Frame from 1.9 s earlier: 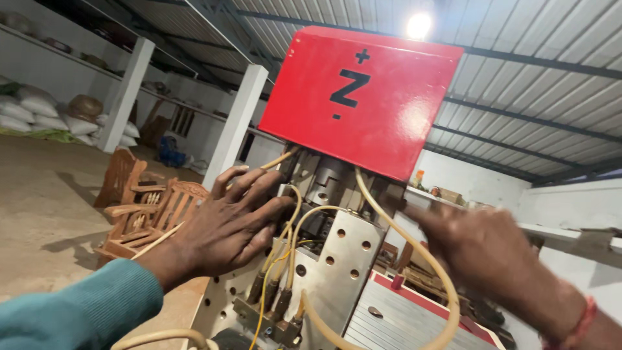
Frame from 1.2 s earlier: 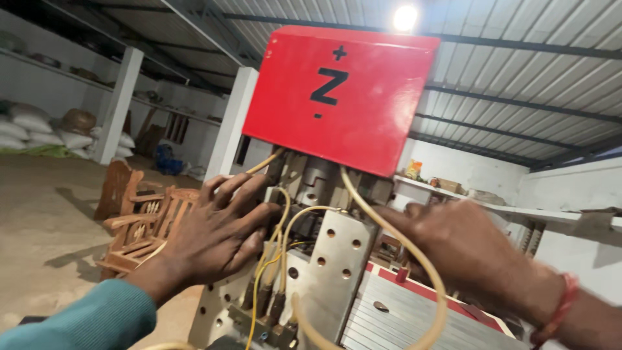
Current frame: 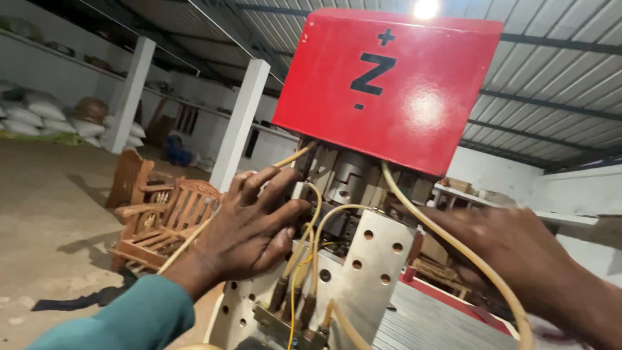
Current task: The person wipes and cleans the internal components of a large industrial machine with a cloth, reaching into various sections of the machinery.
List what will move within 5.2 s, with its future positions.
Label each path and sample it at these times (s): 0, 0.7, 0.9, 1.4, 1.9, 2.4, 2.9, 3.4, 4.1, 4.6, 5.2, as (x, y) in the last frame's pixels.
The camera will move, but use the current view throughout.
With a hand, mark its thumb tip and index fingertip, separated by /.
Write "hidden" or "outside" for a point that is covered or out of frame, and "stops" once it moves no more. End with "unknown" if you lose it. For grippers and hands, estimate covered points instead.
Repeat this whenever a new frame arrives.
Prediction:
folded red and green sandpaper strip: hidden (418, 216) (410, 215) (391, 214) (415, 191) (408, 204) (408, 198) (404, 184) (423, 191) (401, 189) (397, 193)
left hand: (288, 233)/(303, 207) (290, 233)/(305, 208) (288, 230)/(303, 206) (287, 235)/(301, 209) (286, 233)/(301, 205) (288, 236)/(302, 210) (276, 231)/(291, 203) (284, 228)/(300, 202) (284, 226)/(297, 200) (281, 228)/(298, 204) (279, 234)/(295, 207)
right hand: (441, 262)/(412, 200) (433, 258)/(390, 200) (446, 259)/(403, 209) (425, 252)/(395, 216) (433, 254)/(427, 218) (422, 246)/(417, 208) (435, 242)/(417, 206) (429, 237)/(436, 217) (464, 233)/(448, 211) (443, 234)/(429, 212) (427, 224)/(436, 227)

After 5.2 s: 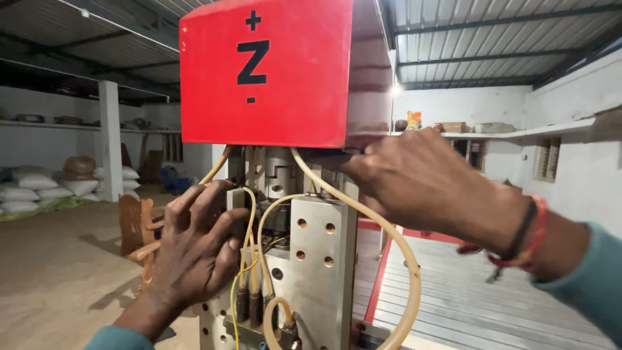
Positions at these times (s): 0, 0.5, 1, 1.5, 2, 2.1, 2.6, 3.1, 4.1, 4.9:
folded red and green sandpaper strip: (335, 161) (344, 149) (349, 172) (337, 169) (338, 182) (349, 150) (358, 181) (484, 241) outside outside
left hand: (236, 242)/(244, 210) (235, 237)/(242, 207) (233, 235)/(242, 206) (232, 237)/(242, 208) (233, 235)/(242, 207) (233, 236)/(242, 207) (231, 238)/(239, 207) (261, 247)/(253, 195) outside outside
right hand: (372, 181)/(382, 180) (377, 180)/(375, 163) (389, 193)/(363, 173) (376, 200)/(361, 175) (374, 199)/(359, 175) (377, 195)/(359, 167) (403, 197)/(362, 184) (531, 281)/(492, 233) outside outside

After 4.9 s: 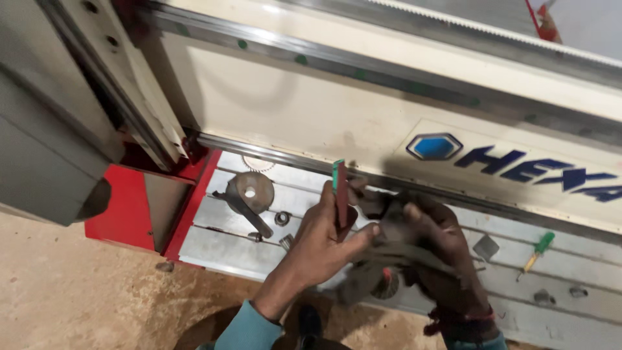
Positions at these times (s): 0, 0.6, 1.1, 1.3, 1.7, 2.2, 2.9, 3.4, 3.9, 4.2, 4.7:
folded red and green sandpaper strip: (340, 192) outside outside outside outside outside outside outside outside hidden hidden
dark olive cleaning cloth: (398, 248) (290, 5) outside outside outside outside outside outside outside outside outside
left hand: (369, 227)/(352, 201) outside outside outside outside outside outside outside outside outside outside
right hand: (408, 223)/(399, 196) (277, 35)/outside outside outside outside outside outside outside outside outside outside

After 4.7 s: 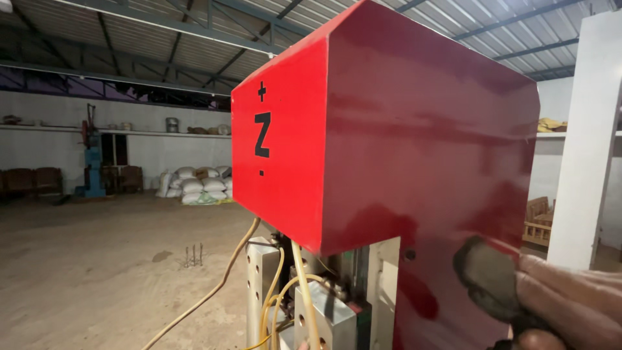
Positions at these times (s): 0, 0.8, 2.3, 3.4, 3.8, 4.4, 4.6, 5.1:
dark olive cleaning cloth: (491, 282) (398, 310) outside outside outside outside outside outside
left hand: (325, 328)/(319, 318) (336, 330)/(329, 315) outside outside outside outside outside outside
right hand: (531, 308)/(508, 257) (422, 347)/(384, 293) (341, 328)/(329, 257) (392, 337)/(389, 273) (376, 335)/(372, 275) outside/(345, 297) outside/(360, 331) outside

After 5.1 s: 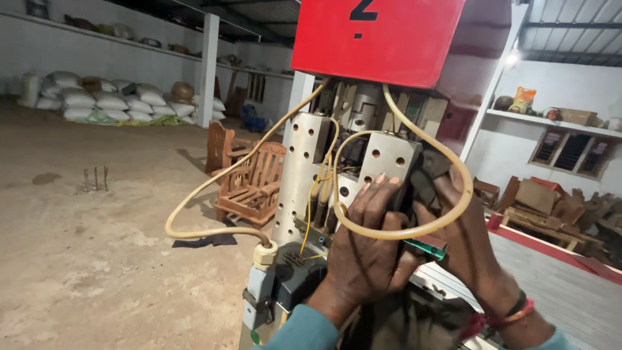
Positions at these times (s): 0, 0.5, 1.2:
folded red and green sandpaper strip: (426, 245) (417, 308) (431, 328)
dark olive cleaning cloth: (413, 267) (458, 294) (438, 326)
left hand: (417, 248)/(401, 220) (431, 331)/(430, 301) outside/(404, 326)
right hand: (413, 214)/(432, 185) (451, 291)/(442, 268) (445, 310)/(431, 322)

